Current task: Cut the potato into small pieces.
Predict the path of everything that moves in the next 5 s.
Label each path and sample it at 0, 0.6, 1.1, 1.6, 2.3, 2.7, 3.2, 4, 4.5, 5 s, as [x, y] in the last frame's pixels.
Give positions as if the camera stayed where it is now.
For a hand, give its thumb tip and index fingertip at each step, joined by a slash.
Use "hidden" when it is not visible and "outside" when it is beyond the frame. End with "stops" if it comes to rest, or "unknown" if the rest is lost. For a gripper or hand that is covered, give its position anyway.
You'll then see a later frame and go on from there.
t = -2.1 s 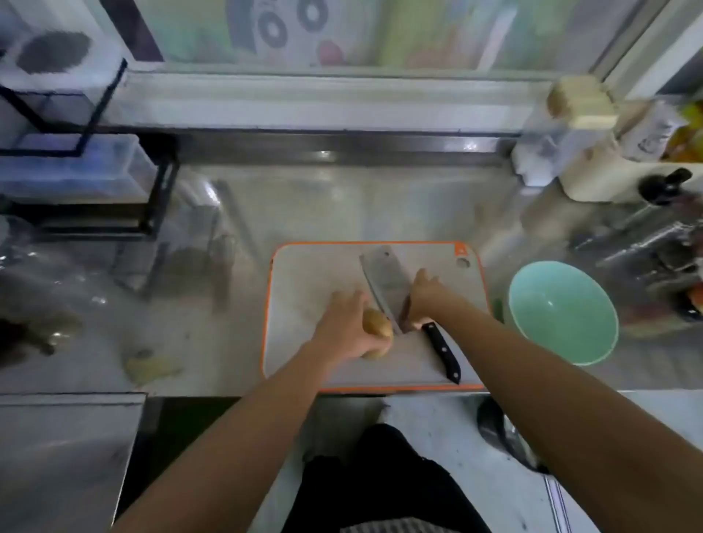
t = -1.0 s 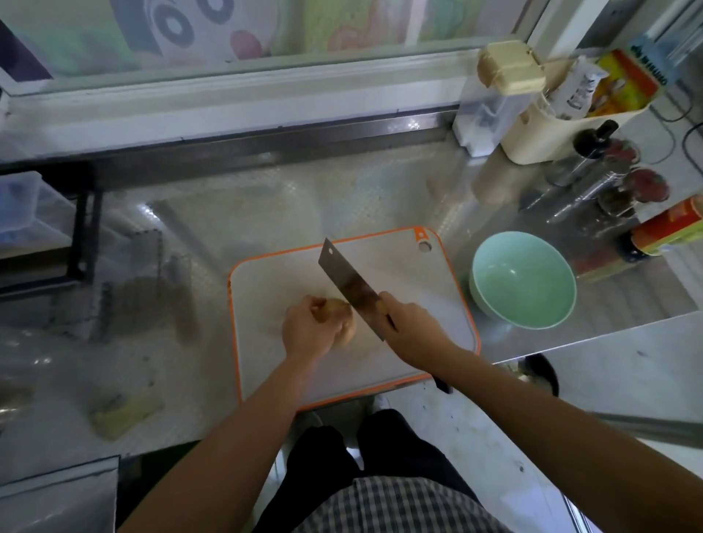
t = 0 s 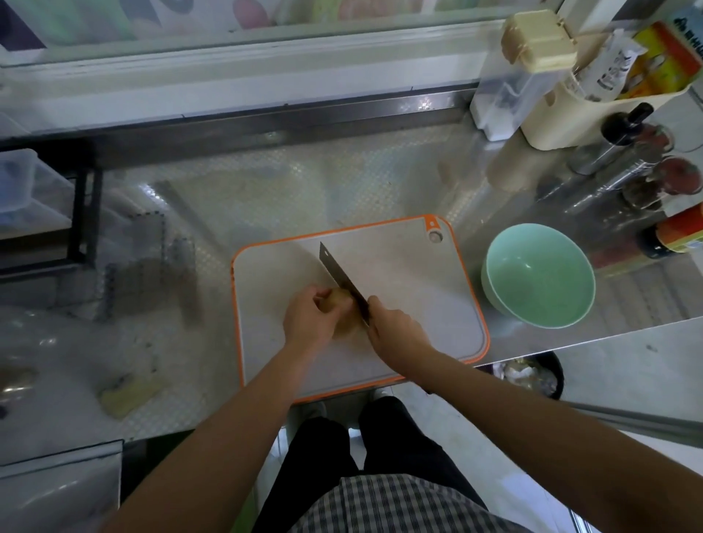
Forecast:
cleaver with black handle: [358, 299] [353, 292] [375, 300] [376, 299] [358, 296] [350, 294] [368, 294] [352, 298] [354, 289] [359, 290]
left hand: [353, 298]/[335, 292] [337, 265]/[340, 295] [334, 263]/[335, 284] [355, 300]/[333, 294] [353, 302]/[336, 299] [332, 264]/[330, 301] [325, 269]/[322, 282] [347, 301]/[330, 296] [347, 302]/[331, 296] [346, 271]/[353, 293]
right hand: [371, 316]/[372, 313] [385, 317]/[362, 278] [370, 320]/[384, 268] [386, 307]/[389, 296] [377, 312]/[369, 293] [375, 316]/[359, 285] [372, 302]/[374, 284] [371, 314]/[365, 306] [368, 301]/[366, 284] [385, 309]/[366, 271]

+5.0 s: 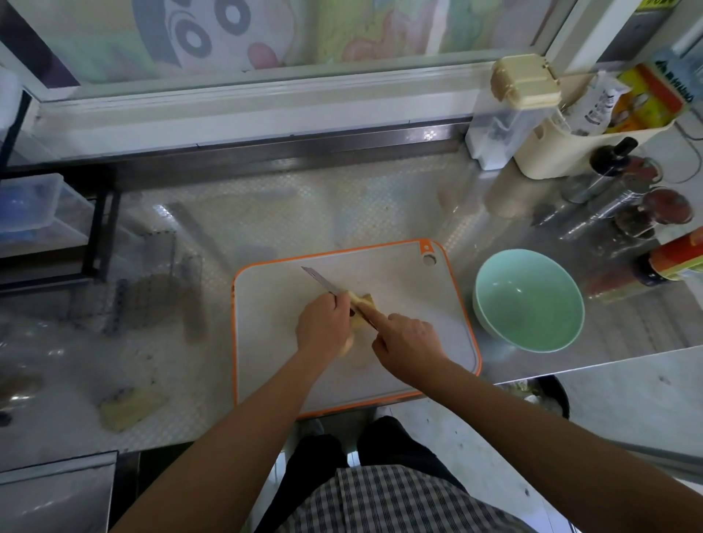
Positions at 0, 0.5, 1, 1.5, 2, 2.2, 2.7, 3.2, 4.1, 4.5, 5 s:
cleaver with black handle: [351, 309] [359, 318] [349, 321] [354, 300] [359, 321] [361, 323] [339, 314] [337, 305] [355, 323] [364, 309] [359, 316]
half-round potato slice: hidden [369, 295] [369, 295] [369, 295] [369, 295] [369, 295] [369, 295] [369, 295] [369, 295] [374, 289] [379, 276]
left hand: [339, 291]/[346, 313] [344, 330]/[325, 318] [342, 332]/[325, 322] [342, 327]/[321, 319] [339, 329]/[321, 320] [339, 329]/[321, 319] [337, 327]/[320, 320] [323, 275]/[330, 305] [349, 335]/[322, 311] [351, 340]/[323, 313] [342, 330]/[320, 320]
right hand: [376, 329]/[359, 291] [366, 326]/[368, 316] [364, 337]/[365, 335] [364, 307]/[366, 302] [367, 330]/[370, 324] [367, 330]/[375, 334] [353, 334]/[356, 331] [360, 324]/[349, 303] [363, 333]/[365, 325] [377, 326]/[376, 312] [371, 326]/[376, 323]

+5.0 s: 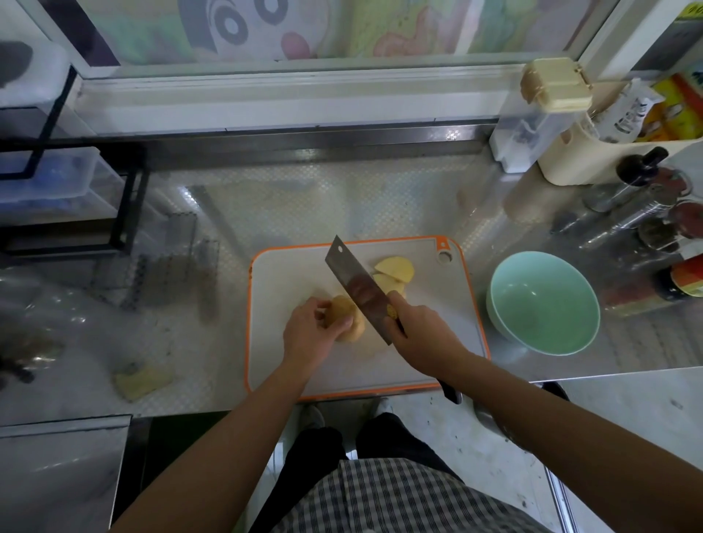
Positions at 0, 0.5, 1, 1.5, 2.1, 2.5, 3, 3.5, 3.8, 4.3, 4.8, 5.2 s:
cleaver with black handle: [373, 303] [370, 310] [355, 308] [370, 308] [352, 306] [358, 305] [366, 304] [360, 306] [347, 299] [347, 303] [364, 302] [363, 306]
right hand: [385, 314]/[389, 312] [384, 321]/[384, 309] [367, 326]/[373, 323] [384, 318]/[390, 319] [366, 324]/[371, 327] [368, 323]/[374, 323] [375, 311]/[384, 313] [369, 317]/[381, 328] [357, 314]/[362, 315] [363, 324]/[363, 314] [376, 313]/[383, 307] [376, 319]/[379, 314]

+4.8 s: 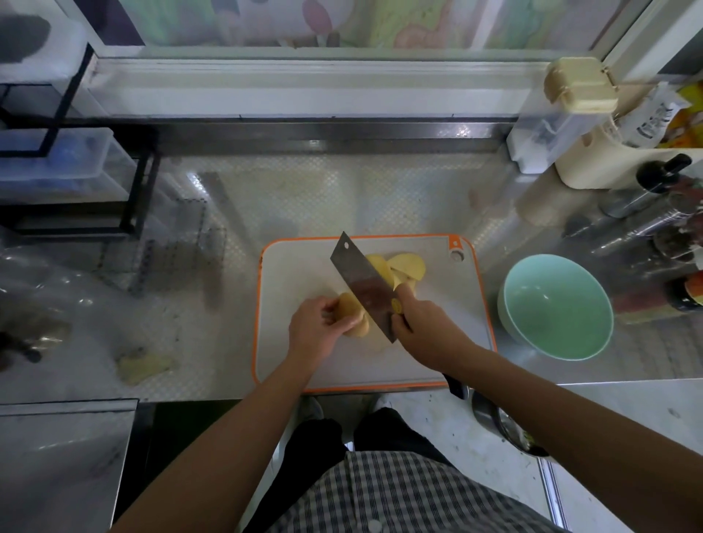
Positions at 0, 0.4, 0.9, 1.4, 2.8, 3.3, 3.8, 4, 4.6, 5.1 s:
cleaver with black handle: [377, 298] [375, 301] [364, 306] [361, 299] [350, 299] [369, 296] [378, 291] [384, 291] [391, 299] [401, 306]
peeled potato: [350, 314] [351, 315] [349, 315] [348, 313] [345, 313] [349, 314] [350, 311] [353, 313] [361, 313] [366, 311]
left hand: [364, 318]/[342, 305] [357, 318]/[341, 306] [356, 317]/[338, 302] [356, 316]/[340, 302] [352, 314]/[337, 302] [357, 317]/[341, 305] [354, 322]/[338, 305] [355, 333]/[354, 295] [360, 338]/[354, 298] [366, 324]/[358, 293]
right hand: [389, 310]/[396, 304] [388, 316]/[391, 311] [374, 324]/[380, 322] [373, 320]/[381, 316] [364, 322]/[366, 317] [382, 309]/[389, 319] [394, 308]/[402, 317] [403, 306]/[407, 314] [406, 313]/[415, 322] [411, 316]/[419, 325]

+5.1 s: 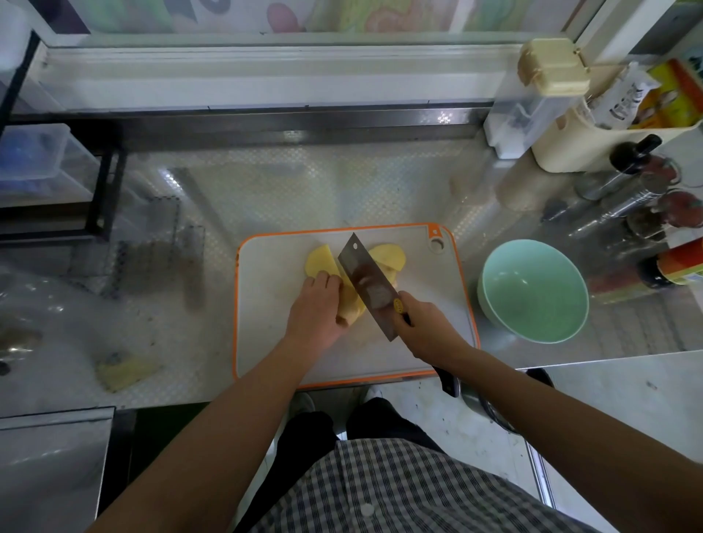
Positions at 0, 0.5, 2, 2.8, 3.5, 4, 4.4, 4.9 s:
cleaver with black handle: [380, 298] [370, 301] [326, 309] [315, 305] [310, 293] [301, 287] stops
peeled potato: [347, 304] [336, 306] [306, 323] [277, 299] [280, 293] [281, 290] stops
left hand: [347, 317]/[338, 287] [346, 326]/[328, 294] [309, 330]/[302, 319] [283, 294]/[278, 306] [283, 284]/[278, 283] [283, 278]/[281, 282] stops
right hand: [391, 307]/[399, 316] [380, 310]/[385, 315] [348, 327]/[342, 312] [323, 314]/[327, 318] [317, 295]/[319, 293] [310, 297]/[313, 294] [310, 300]/[313, 299] [313, 295]/[315, 296]

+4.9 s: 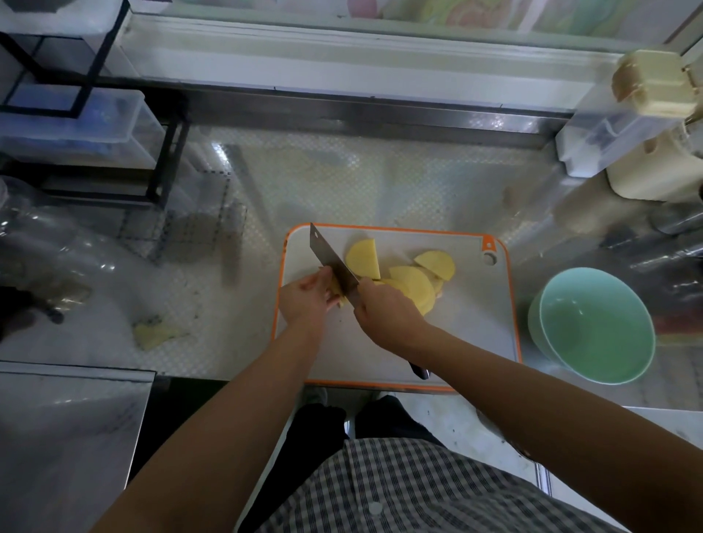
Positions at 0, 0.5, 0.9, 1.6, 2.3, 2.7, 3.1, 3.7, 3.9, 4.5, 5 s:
cleaver with black handle: [348, 282] [342, 275] [339, 273] [406, 255] [443, 273] [447, 291] [419, 293] [433, 274] [447, 275] [468, 283] [471, 280]
peeled potato: [332, 287] [334, 287] [332, 287] [331, 272] [307, 283] stops
half-round potato slice: [364, 258] [364, 258] [364, 258] [364, 258] [364, 258] [364, 258] [364, 258] [368, 256] [368, 256] [335, 238] [335, 238]
half-round potato slice: [383, 299] [383, 299] [383, 299] [383, 299] [391, 308] [394, 309] [335, 272] [339, 232] [341, 220] stops
half-round potato slice: [412, 287] [412, 287] [412, 287] [412, 287] [412, 287] [412, 287] [412, 287] [412, 287] [412, 287] [411, 280] [434, 288]
left hand: [329, 270]/[326, 275] [332, 269]/[332, 276] [335, 272]/[338, 279] [341, 275]/[333, 254] [368, 318]/[398, 285] [377, 318]/[381, 297] [327, 266]/[314, 266] [358, 258]/[360, 223] [363, 265]/[365, 234] [406, 274]/[418, 264] [423, 305]/[432, 279]
right hand: [360, 295]/[361, 295] [353, 290]/[357, 293] [351, 290]/[354, 291] [410, 264]/[411, 273] [447, 282]/[445, 290] [450, 301]/[449, 308] [422, 297]/[419, 304] [437, 284]/[436, 292] [450, 287]/[448, 294] [472, 291]/[472, 298] [475, 289]/[478, 297]

